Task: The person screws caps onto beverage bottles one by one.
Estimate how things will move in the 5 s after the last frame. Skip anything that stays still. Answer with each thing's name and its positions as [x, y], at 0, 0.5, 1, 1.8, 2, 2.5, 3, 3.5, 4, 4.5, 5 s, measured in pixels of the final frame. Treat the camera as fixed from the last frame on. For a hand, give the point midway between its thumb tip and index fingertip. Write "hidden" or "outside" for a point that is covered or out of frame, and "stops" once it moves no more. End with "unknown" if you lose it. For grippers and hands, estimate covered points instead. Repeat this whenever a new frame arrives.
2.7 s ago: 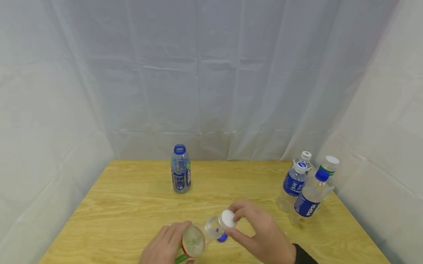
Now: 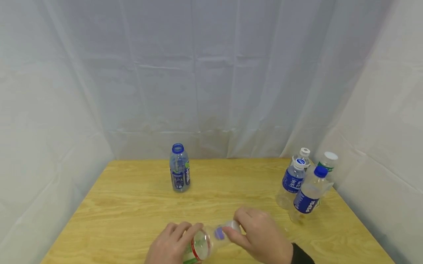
clear bottle with green and red label: [200, 244] [199, 242] [202, 245] [211, 237] [218, 225] [260, 204] [279, 200] [281, 201] [281, 201] [281, 202] [283, 199]
white bottle cap: [234, 228] [230, 228] [234, 230] [241, 219] [251, 209] [279, 189] [287, 182] [287, 181] [289, 180] [291, 179] [292, 177]
left hand: [202, 240] [198, 238] [202, 240] [205, 234] [203, 231] [195, 230] [193, 231] [192, 231] stops
right hand: [225, 225] [220, 227] [223, 227] [229, 216] [239, 205] [265, 186] [276, 179] [276, 177] [279, 178] [278, 179] [264, 186]

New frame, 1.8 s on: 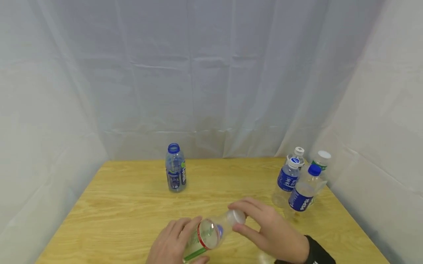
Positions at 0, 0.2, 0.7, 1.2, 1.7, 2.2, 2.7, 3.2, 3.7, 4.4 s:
clear bottle with green and red label: [207, 235] [214, 224] [256, 203] [275, 198] [276, 199] [276, 199] [276, 201] [278, 197] stops
white bottle cap: [237, 217] [247, 207] [274, 187] [282, 180] [282, 180] [284, 179] [285, 177] stops
left hand: [202, 234] [199, 231] [192, 230] [189, 231] [188, 231] [188, 231] [187, 230] [186, 230] [186, 230] [184, 226]
right hand: [225, 215] [235, 204] [261, 185] [271, 178] [271, 176] [274, 177] [273, 178] [260, 185] [241, 200] [219, 220]

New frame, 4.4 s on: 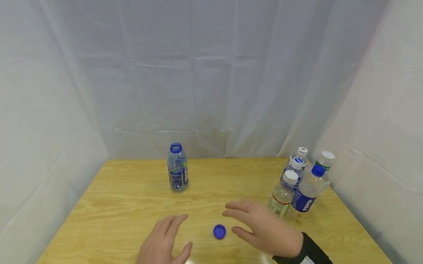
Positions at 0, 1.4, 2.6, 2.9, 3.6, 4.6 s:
blue-tinted bottle with blue label: [178, 169] [178, 169] [177, 169] [175, 169] [171, 172] [180, 198]
left hand: [186, 226] [171, 165] [172, 169] [170, 170] [167, 173] [174, 198]
right hand: [221, 220] [214, 236] [218, 235] [217, 236] stops

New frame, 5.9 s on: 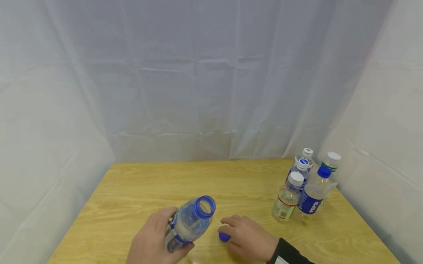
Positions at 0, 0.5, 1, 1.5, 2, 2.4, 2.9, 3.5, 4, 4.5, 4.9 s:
blue-tinted bottle with blue label: [189, 224] [190, 226] [191, 228] [195, 230] [200, 233] [203, 235] [205, 237] [206, 240] stops
blue bottle cap: [225, 235] [224, 236] [225, 240] [230, 229] [239, 206] [237, 210] [230, 220] [232, 227] [234, 222] [233, 224] [233, 226]
left hand: [182, 224] [183, 227] [184, 228] [186, 230] [190, 233] [192, 235] [195, 236] [196, 239] stops
right hand: [216, 235] [213, 236] [216, 238] [216, 228] [232, 209] [234, 215] [223, 217] [225, 227] [226, 219] [227, 224] [227, 226]

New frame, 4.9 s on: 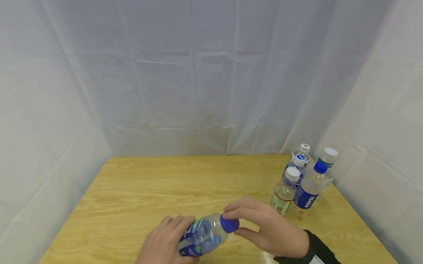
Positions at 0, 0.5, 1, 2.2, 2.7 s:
blue bottle cap: [230, 223] [231, 222] [232, 217] [234, 219] [233, 211]
right hand: [223, 223] [222, 220] [223, 214] [222, 216] [221, 207]

